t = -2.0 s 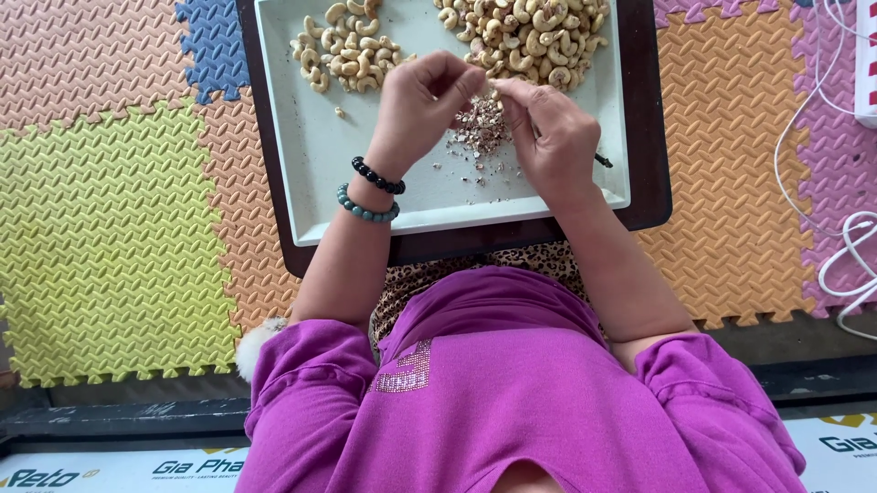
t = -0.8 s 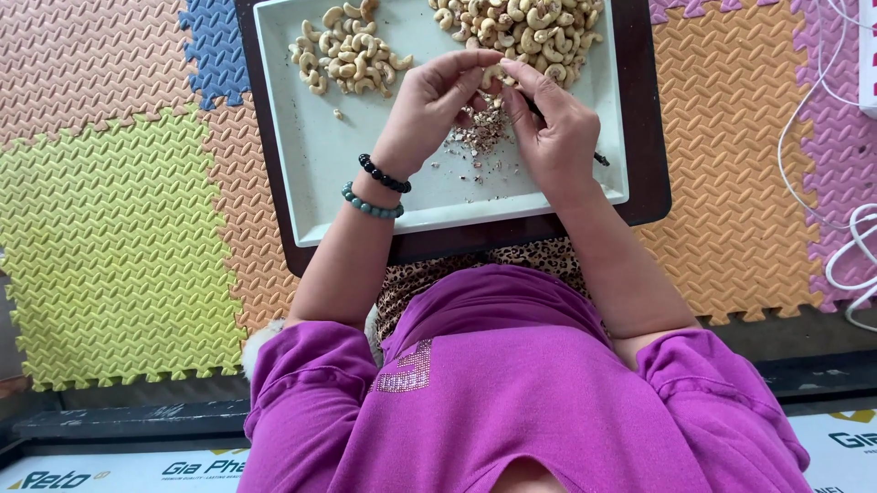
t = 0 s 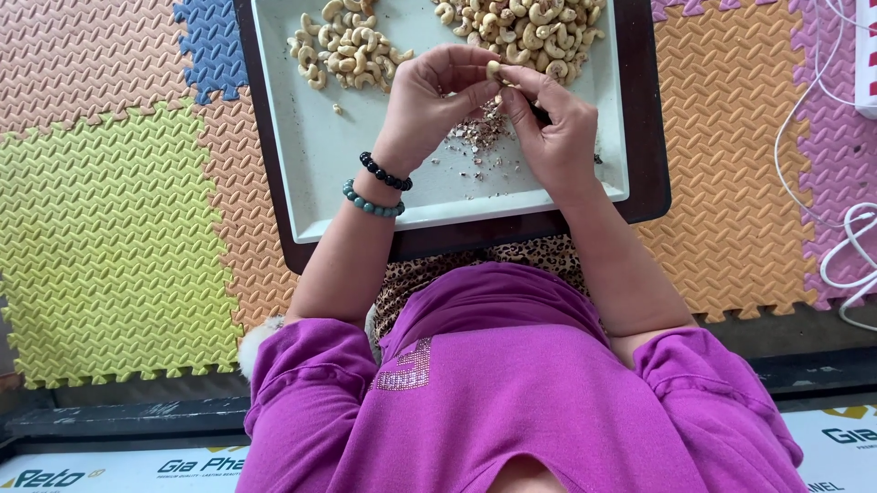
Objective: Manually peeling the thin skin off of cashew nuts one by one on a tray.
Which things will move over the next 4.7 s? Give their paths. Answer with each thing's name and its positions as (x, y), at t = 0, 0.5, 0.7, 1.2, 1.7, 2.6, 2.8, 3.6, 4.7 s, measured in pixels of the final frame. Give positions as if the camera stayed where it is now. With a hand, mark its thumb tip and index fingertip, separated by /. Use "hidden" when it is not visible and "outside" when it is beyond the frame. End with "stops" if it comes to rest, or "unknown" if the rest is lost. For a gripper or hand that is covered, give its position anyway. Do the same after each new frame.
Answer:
right hand: (502, 96)/(504, 64) (501, 100)/(500, 71) (502, 100)/(502, 72) (518, 82)/(517, 57) (505, 93)/(507, 62) (504, 89)/(503, 65) (509, 83)/(506, 62) (503, 93)/(506, 68) (505, 91)/(508, 63)

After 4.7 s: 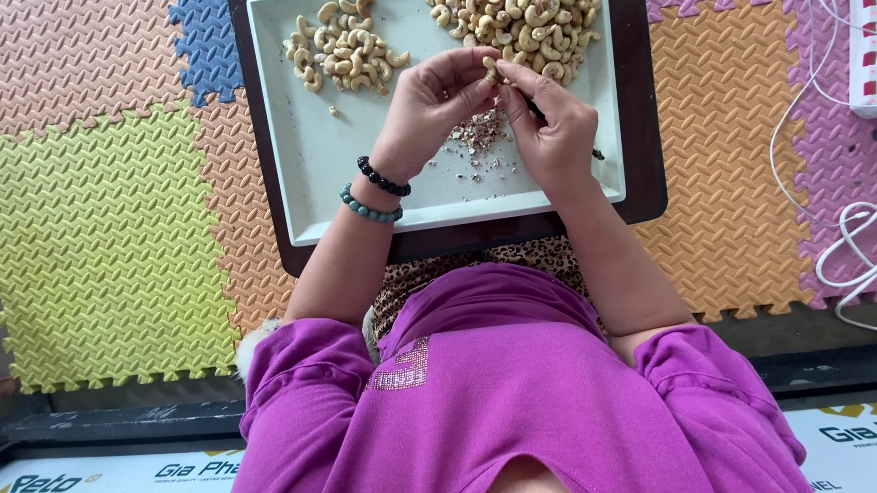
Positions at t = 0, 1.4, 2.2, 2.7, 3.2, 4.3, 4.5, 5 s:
left hand: (488, 91)/(494, 57) (489, 95)/(494, 61) (489, 92)/(494, 57) (491, 92)/(494, 54) (490, 96)/(494, 62) (487, 94)/(486, 72) (479, 87)/(481, 71) (403, 22)/outside

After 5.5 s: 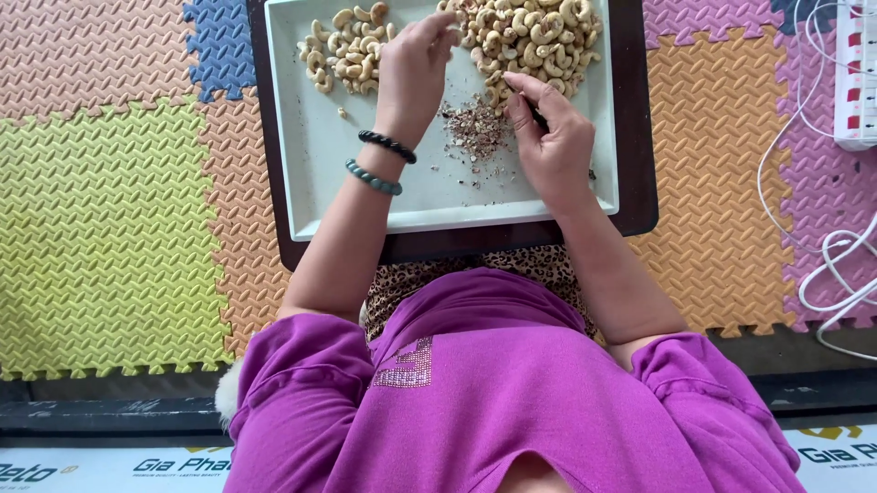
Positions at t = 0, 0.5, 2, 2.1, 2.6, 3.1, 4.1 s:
small black-handled peeling knife: (541, 120) (519, 116) (527, 120) (527, 118) (527, 120) (523, 115) (517, 120)
cashew nut: hidden (467, 74) (471, 89) (472, 86) (470, 91) (462, 80) (464, 86)
left hand: (455, 38)/(458, 13) (455, 91)/(460, 62) (472, 106)/(469, 82) (473, 105)/(470, 81) (471, 109)/(466, 86) (456, 91)/(460, 61) (466, 106)/(473, 68)
right hand: (512, 100)/(511, 74) (479, 99)/(479, 64) (484, 94)/(478, 76) (484, 91)/(480, 73) (483, 101)/(476, 77) (485, 100)/(480, 76) (478, 107)/(474, 78)

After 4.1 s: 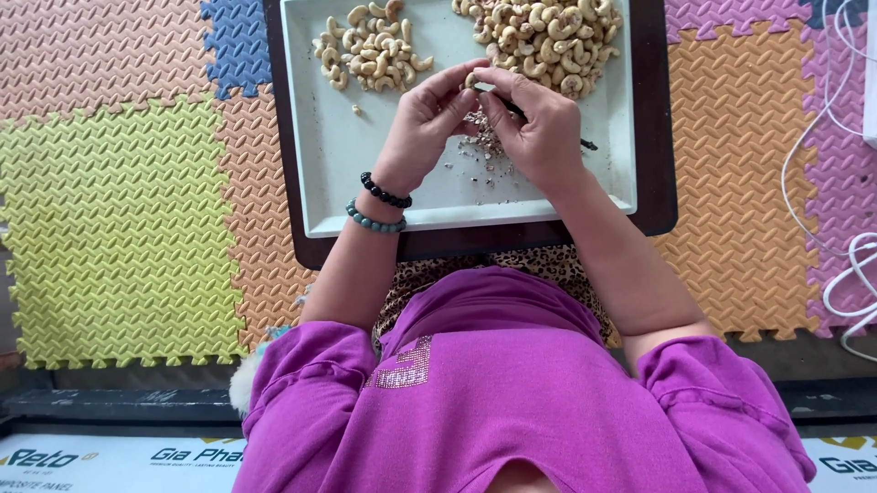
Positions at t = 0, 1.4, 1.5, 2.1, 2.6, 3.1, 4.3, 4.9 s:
small black-handled peeling knife: (525, 114) (529, 116) (529, 116) (534, 112) (531, 110) (530, 117) (531, 115) (551, 104)
left hand: (474, 100)/(481, 62) (463, 93)/(481, 74) (462, 94)/(482, 80) (457, 85)/(467, 60) (470, 93)/(476, 72) (477, 102)/(477, 65) (482, 108)/(479, 75) (395, 65)/(380, 25)
right hand: (485, 101)/(480, 72) (485, 105)/(485, 74) (487, 103)/(483, 75) (495, 96)/(494, 63) (490, 95)/(485, 67) (490, 102)/(488, 60) (489, 103)/(490, 67) (513, 79)/(518, 47)

